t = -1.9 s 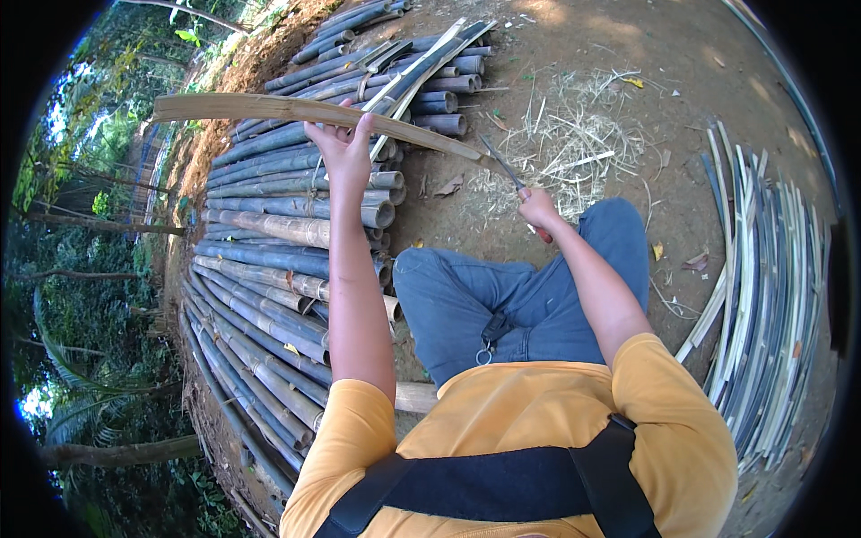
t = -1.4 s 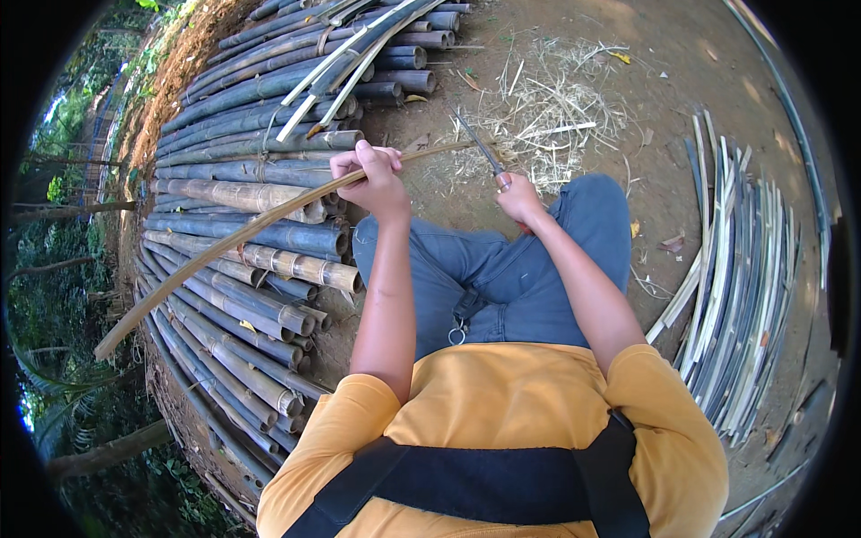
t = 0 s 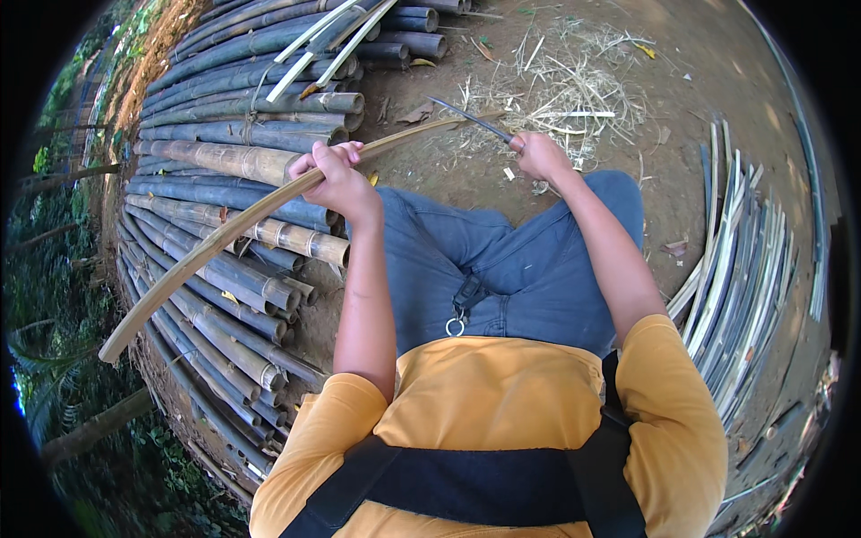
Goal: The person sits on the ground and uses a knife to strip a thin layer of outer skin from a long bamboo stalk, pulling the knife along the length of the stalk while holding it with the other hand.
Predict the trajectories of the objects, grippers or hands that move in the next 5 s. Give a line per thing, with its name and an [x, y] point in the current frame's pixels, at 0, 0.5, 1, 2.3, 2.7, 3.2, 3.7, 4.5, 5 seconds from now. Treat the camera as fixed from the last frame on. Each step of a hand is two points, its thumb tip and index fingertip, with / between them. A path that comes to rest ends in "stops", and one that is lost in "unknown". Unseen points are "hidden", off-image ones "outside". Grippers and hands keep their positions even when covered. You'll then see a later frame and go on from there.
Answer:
long split bamboo strip: [312, 178] [319, 178] [323, 191] [318, 207] [338, 213] [369, 227] [338, 201] [360, 218] [332, 201]
long-bladed knife: [487, 126] [506, 123] [491, 128] [437, 159] [476, 150] [488, 147] [472, 141] [471, 151] [460, 149]
left hand: [318, 146]/[316, 159] [334, 142]/[328, 153] [339, 155]/[332, 165] [333, 166]/[331, 181] [360, 169]/[355, 183] [398, 177]/[391, 190] [358, 158]/[356, 172] [387, 172]/[381, 184] [348, 162]/[341, 175]
right hand: [517, 147]/[522, 151] [536, 152]/[535, 151] [526, 149]/[526, 152] [493, 209]/[495, 202] [517, 191]/[518, 192] [524, 203]/[530, 199] [503, 188]/[507, 186] [510, 207]/[514, 201] [500, 207]/[504, 199]

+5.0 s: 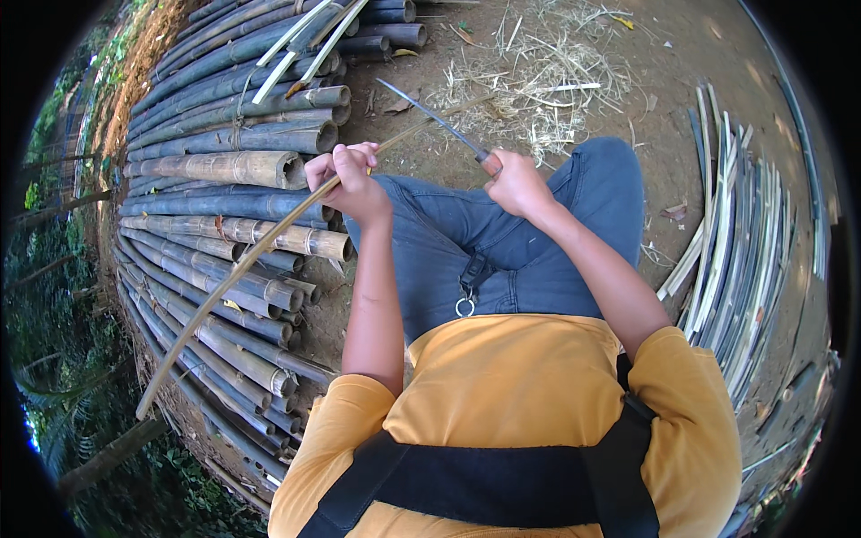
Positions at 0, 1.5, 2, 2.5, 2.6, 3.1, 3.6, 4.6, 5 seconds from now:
long split bamboo strip: [327, 187] [329, 200] [328, 188] [328, 191] [330, 190] [317, 187] [312, 165] [308, 177] [314, 154]
long-bladed knife: [451, 129] [471, 129] [449, 122] [480, 122] [462, 122] [475, 119] [479, 124] [500, 109] [491, 107]
left hand: [340, 147]/[334, 160] [349, 162]/[343, 170] [350, 149]/[344, 159] [350, 151]/[343, 161] [354, 152]/[347, 161] [335, 144]/[332, 157] [336, 130]/[337, 123] [312, 139]/[329, 156] [288, 143]/[303, 145]
right hand: [497, 183]/[500, 175] [506, 166]/[509, 167] [489, 168]/[490, 165] [502, 152]/[503, 157] [497, 156]/[500, 160] [501, 156]/[505, 159] [492, 158]/[495, 157] [518, 133]/[519, 133] [506, 132]/[509, 135]

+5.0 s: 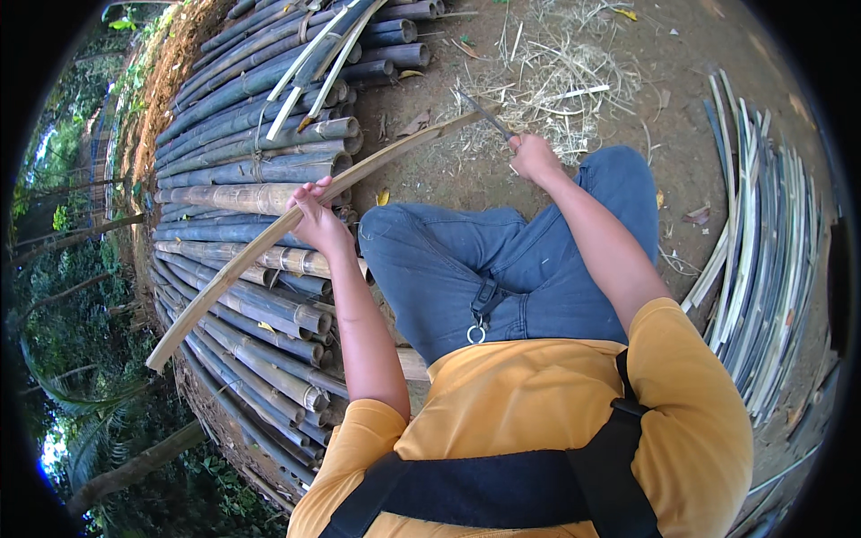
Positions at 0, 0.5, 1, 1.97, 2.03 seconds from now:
long split bamboo strip: [320, 196] [321, 177] [323, 175] [323, 184] [321, 184]
long-bladed knife: [496, 124] [453, 129] [448, 132] [434, 141] [441, 136]
left hand: [293, 190]/[310, 188] [277, 176]/[288, 175] [281, 172]/[290, 177] [285, 182]/[286, 186] [286, 181]/[287, 185]
right hand: [514, 149]/[518, 151] [483, 157]/[485, 159] [478, 153]/[480, 158] stops

